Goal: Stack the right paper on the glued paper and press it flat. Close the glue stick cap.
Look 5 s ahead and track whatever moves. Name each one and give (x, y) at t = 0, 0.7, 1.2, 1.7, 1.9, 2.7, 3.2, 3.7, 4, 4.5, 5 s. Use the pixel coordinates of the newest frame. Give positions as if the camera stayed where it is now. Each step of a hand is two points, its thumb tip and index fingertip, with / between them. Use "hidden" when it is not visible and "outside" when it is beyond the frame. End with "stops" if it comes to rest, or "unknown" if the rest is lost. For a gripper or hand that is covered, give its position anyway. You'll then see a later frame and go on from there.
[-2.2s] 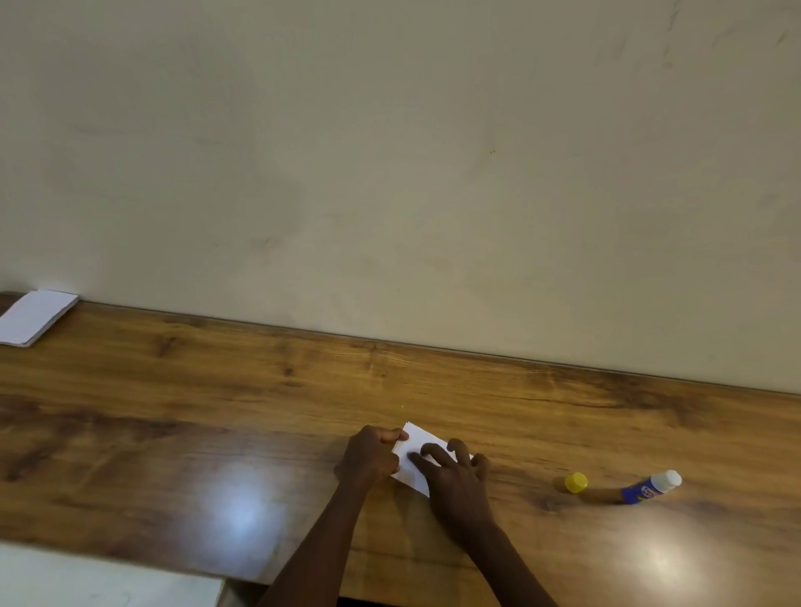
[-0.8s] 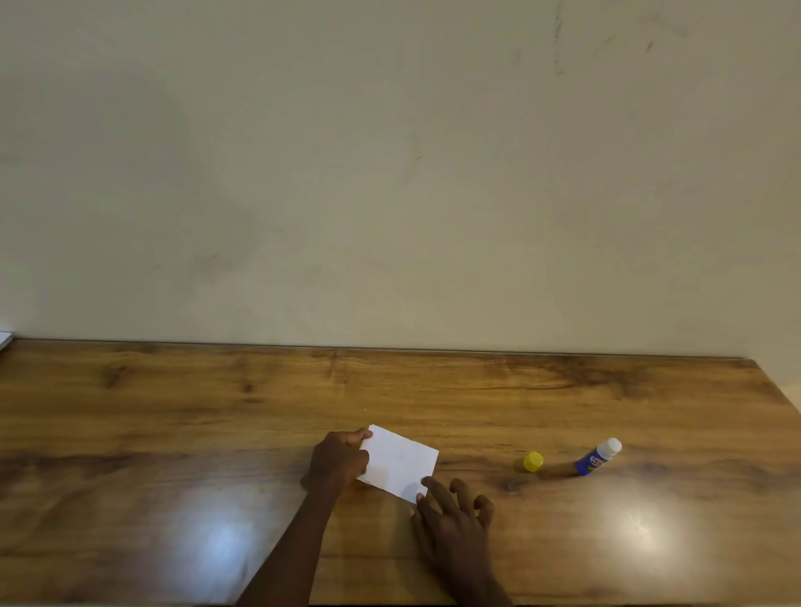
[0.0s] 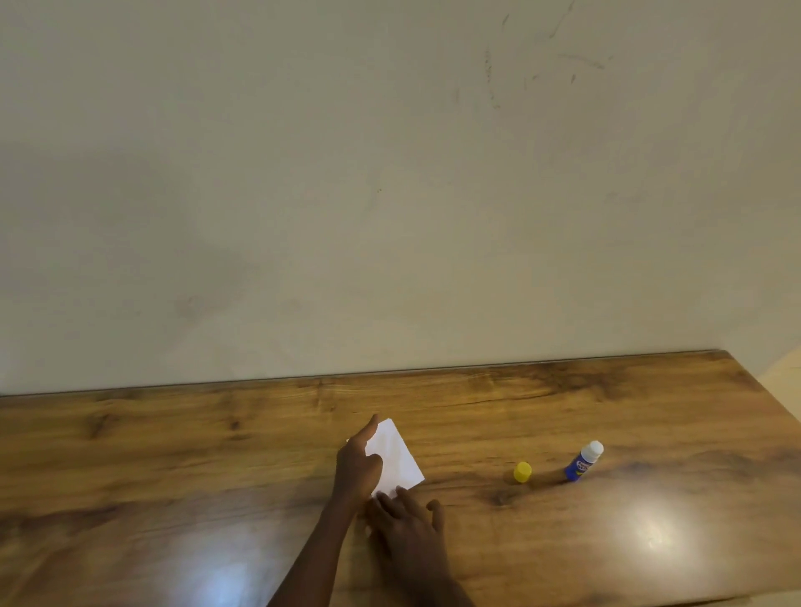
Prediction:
white paper card: (387, 459) (385, 430) stops
blue glue stick: (583, 461) (583, 461) (585, 456) (565, 408) (541, 359) (325, 152) (298, 149) (288, 129) (300, 116) (317, 111) (324, 120)
yellow glue stick cap: (522, 472) (523, 471) (524, 470) (472, 408) (418, 352) hidden hidden hidden hidden hidden hidden
left hand: (368, 457)/(374, 415) (458, 462)/(437, 420) (534, 477)/(521, 438) (479, 405)/(466, 373) (422, 343)/(428, 326) (331, 103)/(343, 122) (300, 98)/(328, 111) (279, 74)/(318, 93) (284, 52)/(325, 72) (296, 44)/(333, 60) (300, 49)/(344, 74)
right hand: (367, 529)/(363, 494) (491, 431)/(510, 403) (570, 468)/(578, 452) (550, 410)/(554, 399) (519, 356)/(520, 359) (319, 211)/(339, 198) (364, 180)/(295, 229) (338, 175)/(301, 185) (366, 159)/(310, 198) (382, 159)/(331, 190) (384, 170)/(331, 196)

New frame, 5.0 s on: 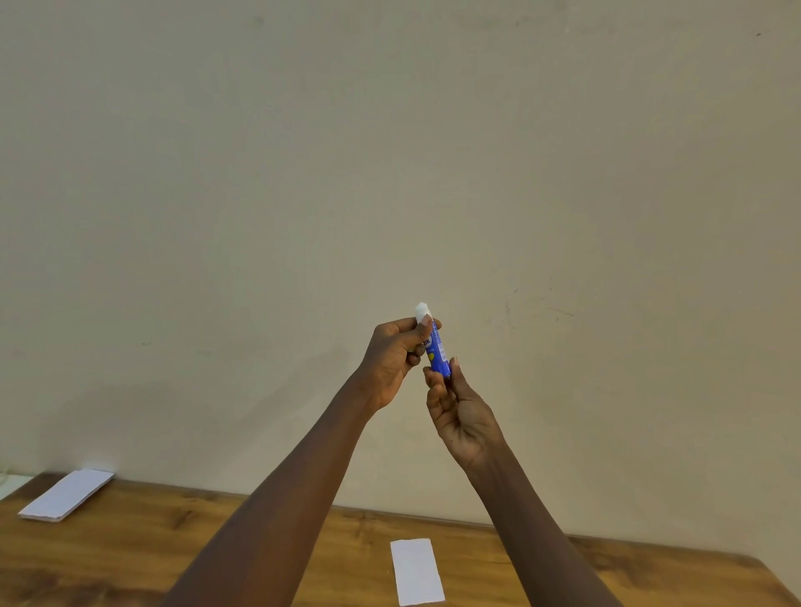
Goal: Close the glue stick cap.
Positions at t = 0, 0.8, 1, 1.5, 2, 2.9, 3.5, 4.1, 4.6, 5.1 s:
blue glue stick: (434, 342) (435, 348) (440, 347) (440, 349) (442, 348) (442, 345) (444, 347) (446, 345) (459, 349) (455, 350)
yellow glue stick cap: hidden hidden hidden hidden hidden hidden hidden hidden (427, 327) (437, 311)
left hand: (429, 318)/(444, 327) (433, 319)/(446, 333) (437, 320)/(449, 333) (441, 322)/(453, 333) (439, 317)/(453, 332) (436, 314)/(450, 326) (439, 319)/(453, 331) (442, 315)/(456, 326) (439, 303)/(442, 286) (446, 303)/(462, 278)
right hand: (453, 361)/(427, 368) (438, 372)/(440, 367) (458, 358)/(430, 366) (458, 363)/(440, 366) (440, 373)/(443, 364) (460, 359)/(433, 367) (469, 362)/(432, 369) (458, 365)/(453, 357) (470, 359)/(451, 359) (467, 359)/(448, 360)

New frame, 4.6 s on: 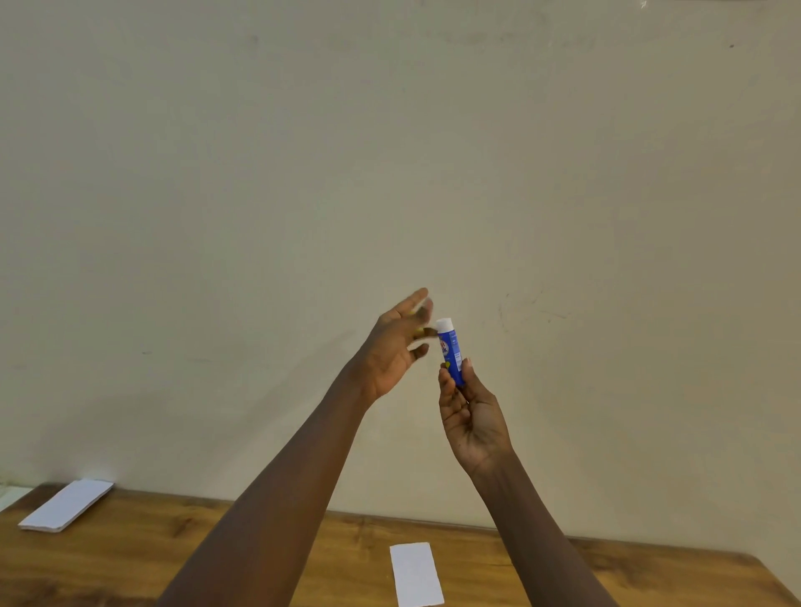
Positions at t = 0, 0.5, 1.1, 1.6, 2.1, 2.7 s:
blue glue stick: (451, 352) (446, 353) (439, 353) (436, 405) (473, 515) (483, 570)
yellow glue stick cap: (419, 332) (429, 315) (428, 320) (442, 370) (480, 496) (486, 559)
left hand: (431, 307)/(433, 291) (437, 308)/(452, 283) (435, 311)/(455, 298) (448, 369)/(467, 347) (441, 495)/(428, 460) (410, 577)/(396, 541)
right hand: (462, 362)/(443, 362) (459, 362)/(440, 363) (451, 359)/(434, 360) (432, 411)/(433, 406) (469, 529)/(475, 518) (475, 582)/(483, 571)

